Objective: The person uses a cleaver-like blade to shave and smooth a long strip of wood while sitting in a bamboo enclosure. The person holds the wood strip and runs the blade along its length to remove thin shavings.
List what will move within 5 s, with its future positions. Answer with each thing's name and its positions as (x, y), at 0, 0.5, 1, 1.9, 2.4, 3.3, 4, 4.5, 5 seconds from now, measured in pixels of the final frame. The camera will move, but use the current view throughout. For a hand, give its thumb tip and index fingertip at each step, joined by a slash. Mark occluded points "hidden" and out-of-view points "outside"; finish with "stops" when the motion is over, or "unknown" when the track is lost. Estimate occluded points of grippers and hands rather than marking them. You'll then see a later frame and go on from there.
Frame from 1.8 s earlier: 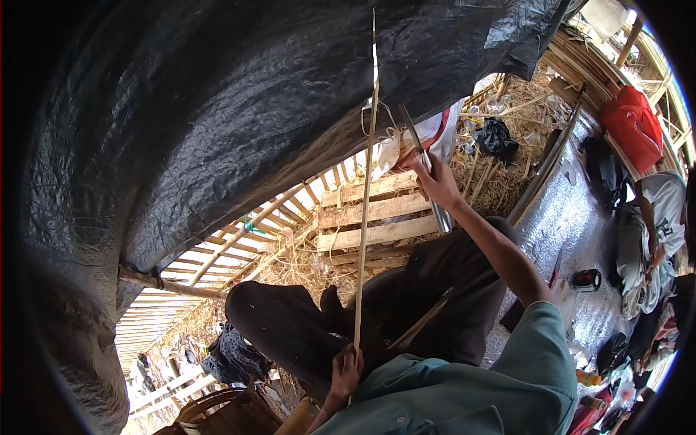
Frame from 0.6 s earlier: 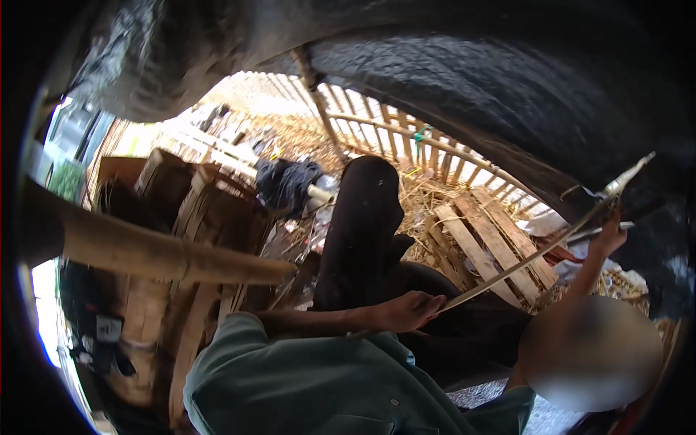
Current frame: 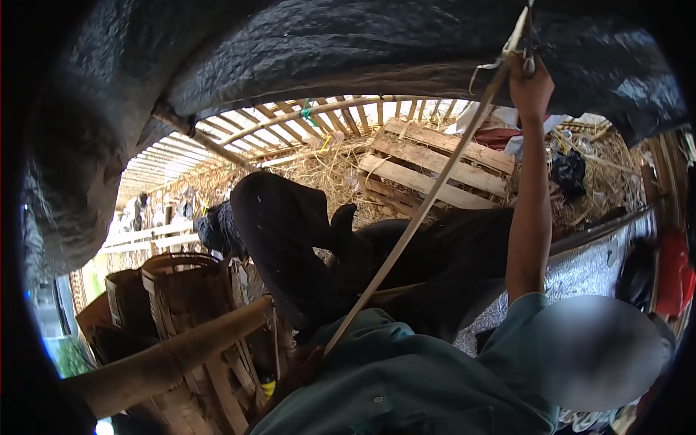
long bamboo strip: (419, 217) (396, 204) (392, 192) (412, 182) (417, 181) (410, 179) (411, 181) (406, 178) (411, 184)
cleaver with metal handle: (529, 57) (473, 63) (425, 192) (438, 172) (484, 137) (425, 195) (450, 168) (473, 122) (501, 121)
left hand: (322, 361)/(320, 350) (323, 274)/(340, 288) (369, 213)/(368, 242) (378, 221)/(378, 245) (378, 223)/(377, 247) (375, 221)/(372, 247) (377, 223)/(374, 246) (376, 215)/(377, 237) (379, 220)/(378, 243)
right hand: (513, 51)/(520, 54) (453, 70)/(460, 72) (413, 209)/(436, 180) (431, 180)/(445, 159) (478, 143)/(490, 140) (420, 211)/(433, 185) (442, 174)/(456, 155) (459, 120)/(477, 118) (495, 112)/(503, 125)

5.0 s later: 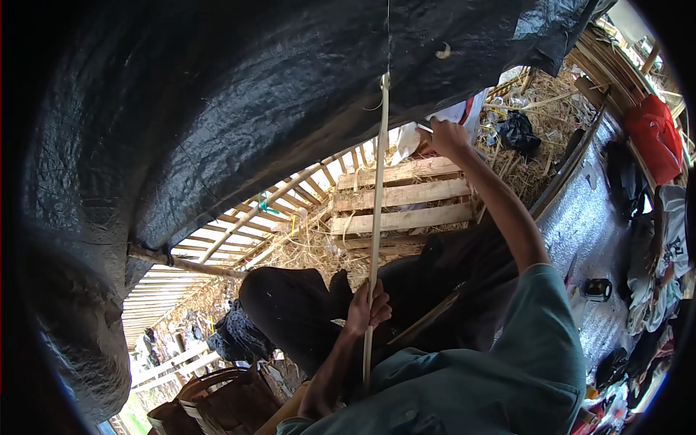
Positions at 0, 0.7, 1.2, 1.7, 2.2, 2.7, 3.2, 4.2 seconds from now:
long bamboo strip: (376, 228) (370, 229) (372, 223) (365, 222) (361, 227) stops
cleaver with metal handle: (426, 129) (414, 164) (425, 145) (420, 166) (394, 177) (395, 154) (394, 150) (398, 160)
left hand: (365, 273)/(374, 293) (357, 271)/(371, 288) (362, 273)/(371, 294) (353, 268)/(366, 287) (351, 270)/(361, 294) (349, 268)/(363, 289) (351, 261)/(365, 281) (355, 274)/(361, 295)
right hand: (417, 125)/(430, 131) (419, 162)/(412, 167) (419, 150)/(427, 145) (416, 162)/(425, 175) (391, 181)/(401, 178) (391, 161)/(403, 161) (393, 156)/(407, 151) (394, 172)/(403, 165)

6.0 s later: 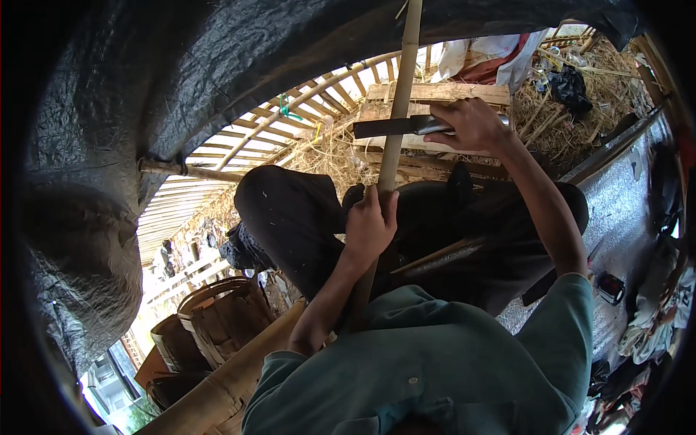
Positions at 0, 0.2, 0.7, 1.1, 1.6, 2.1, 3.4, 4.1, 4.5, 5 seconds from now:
long bamboo strip: (390, 158) (391, 159) (387, 169) (396, 166) (389, 163) (405, 174) (363, 158) (375, 144) stops
cleaver with metal handle: (424, 124) (423, 125) (418, 122) (429, 114) (429, 150) (415, 137) (390, 181) (397, 172) (399, 184) (399, 174)
left hand: (394, 192)/(380, 194) (398, 200)/(380, 184) (371, 215)/(375, 217) (387, 212)/(397, 221) (378, 181)/(387, 212) (380, 191)/(398, 219) (355, 199)/(358, 219) (361, 192)/(363, 214) stops
right hand: (432, 137)/(435, 109) (427, 139)/(435, 112) (426, 135)/(433, 109) (437, 126)/(448, 99) (439, 170)/(447, 137) (418, 155)/(429, 144) (395, 195)/(410, 173) (399, 170)/(415, 149) (399, 177)/(414, 155) (400, 178)/(411, 148)

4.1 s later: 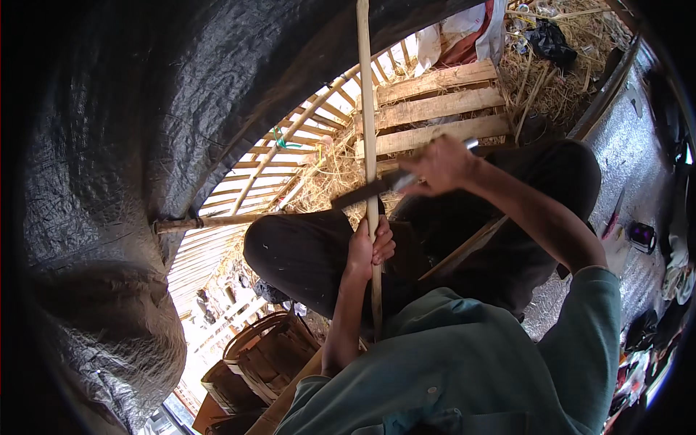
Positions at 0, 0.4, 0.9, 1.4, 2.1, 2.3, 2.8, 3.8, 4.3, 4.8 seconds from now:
long bamboo strip: (371, 158) (371, 158) (373, 155) (366, 151) (357, 130) (355, 131) (359, 143) (354, 142) (360, 140) (358, 138)
cleaver with metal handle: (399, 179) (404, 191) (402, 181) (373, 100) (388, 140) (382, 130) (385, 124) (386, 155) (397, 54) (383, 144)
left hand: (369, 209)/(377, 230) (372, 210)/(377, 231) (374, 208)/(378, 232) (370, 185)/(380, 199) (362, 152)/(371, 161) (358, 156)/(369, 162) (361, 182)/(375, 182) (363, 180)/(371, 182) (366, 183)/(373, 183) (360, 175)/(371, 180)
right hand: (400, 178)/(411, 152) (402, 185)/(411, 158) (403, 185)/(407, 152) (366, 111)/(388, 88) (396, 152)/(404, 120) (391, 144)/(402, 116) (388, 134)/(401, 111) (383, 147)/(394, 118) (392, 71)/(414, 71) (388, 157)/(390, 126)

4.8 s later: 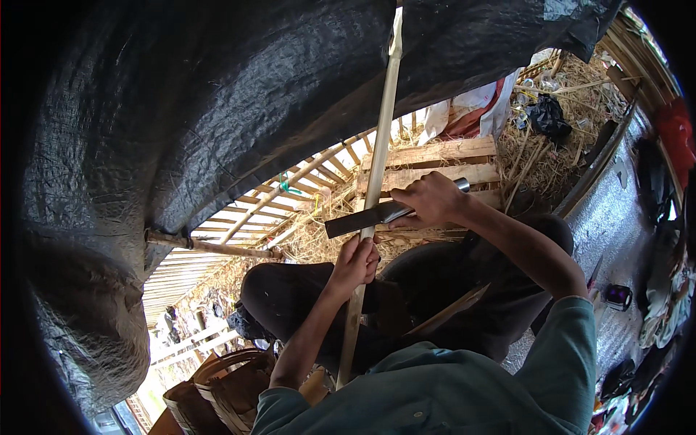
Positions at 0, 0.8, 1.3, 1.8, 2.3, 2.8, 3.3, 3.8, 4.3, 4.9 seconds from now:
long bamboo strip: (372, 200) (371, 206) (378, 212) (389, 210) (383, 213) (380, 213) (385, 210) (380, 212) (390, 209) (383, 204)
cleaver with metal handle: (394, 210) (403, 171) (401, 230) (418, 191) (416, 220) (419, 181) (421, 163) (405, 203) (421, 200) (421, 156)
left hand: (368, 234)/(377, 240) (368, 221)/(373, 240) (368, 218)/(375, 250) (381, 229)/(386, 247) (373, 220)/(382, 244) (373, 221)/(383, 238) (377, 227)/(383, 248) (376, 247)/(377, 254) (387, 257)/(384, 263) (373, 243)/(378, 265)
right hand: (397, 222)/(402, 194) (408, 187)/(425, 165) (405, 242)/(414, 218) (418, 200)/(434, 186) (415, 231)/(424, 207) (416, 195)/(430, 179) (417, 177)/(432, 170) (409, 203)/(420, 189) (421, 200)/(423, 179) (415, 171)/(425, 158)

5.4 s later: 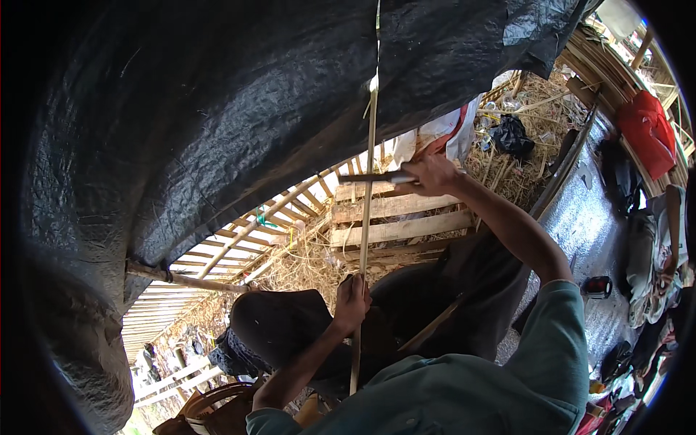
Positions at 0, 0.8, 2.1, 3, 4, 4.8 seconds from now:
cleaver with metal handle: (397, 176) (391, 202) (385, 238) (387, 229) (406, 154) (397, 167)
left hand: (360, 270)/(363, 289) (352, 256)/(352, 267) (358, 263)/(359, 274) (361, 260)/(358, 267) (361, 268)/(363, 280) (356, 251)/(361, 259)
right hand: (399, 185)/(409, 171) (395, 216)/(404, 197) (388, 230)/(394, 210) (390, 222)/(396, 199) (406, 157)/(423, 154) (398, 170)/(408, 169)

